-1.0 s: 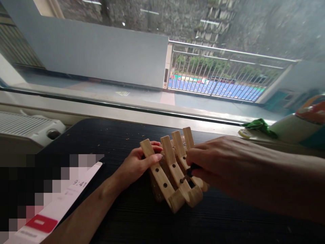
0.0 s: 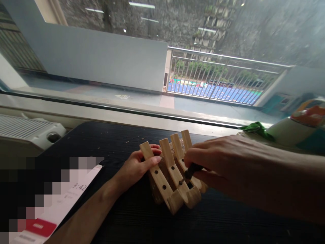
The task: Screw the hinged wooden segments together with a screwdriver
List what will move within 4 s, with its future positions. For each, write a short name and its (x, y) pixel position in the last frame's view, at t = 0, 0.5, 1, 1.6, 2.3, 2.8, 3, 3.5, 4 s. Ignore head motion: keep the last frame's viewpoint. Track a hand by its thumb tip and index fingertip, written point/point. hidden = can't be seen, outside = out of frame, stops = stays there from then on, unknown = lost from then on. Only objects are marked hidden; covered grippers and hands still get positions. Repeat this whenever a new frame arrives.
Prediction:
black-handled screwdriver: (189, 173) (190, 167) (190, 164) (197, 168) (194, 173) (195, 174) (195, 174) (201, 224) (154, 237)
left hand: (161, 157)/(163, 154) (162, 157)/(163, 155) (162, 157)/(163, 155) (162, 157)/(163, 155) (161, 157)/(163, 154) (162, 157)/(164, 154) (162, 157)/(163, 155) (138, 134)/(143, 135) (159, 243)/(166, 243)
right hand: (196, 169)/(190, 174) (190, 166)/(196, 169) (183, 159)/(197, 165) (195, 165)/(202, 171) (201, 170)/(198, 173) unknown

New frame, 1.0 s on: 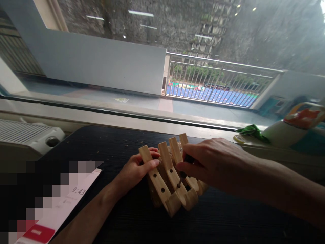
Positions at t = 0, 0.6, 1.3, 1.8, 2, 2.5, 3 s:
black-handled screwdriver: (187, 166) (194, 170) (191, 174) (191, 175) (192, 176) (196, 222) (152, 237)
left hand: (160, 159)/(162, 158) (160, 160)/(162, 158) (160, 160)/(162, 157) (160, 159)/(162, 157) (160, 160)/(162, 158) (138, 138)/(142, 138) (158, 243)/outside
right hand: (181, 162)/(194, 167) (192, 167)/(199, 173) (198, 172)/(195, 175) unknown

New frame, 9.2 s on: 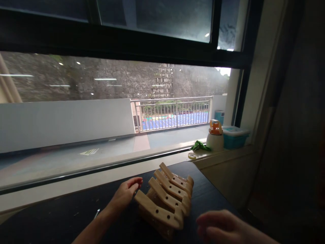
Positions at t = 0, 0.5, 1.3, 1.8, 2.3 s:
wooden rack with four curved segments: (167, 201) (164, 198) (181, 165) stops
left hand: (142, 184)/(143, 180) outside/(147, 213) (181, 179)/(172, 167) (180, 180)/(173, 166) (152, 195)/(152, 182)
right hand: (206, 225)/(197, 221) (186, 183)/(180, 183) (194, 161)/(193, 164) (194, 162)/(194, 166) (197, 166)/(196, 160)

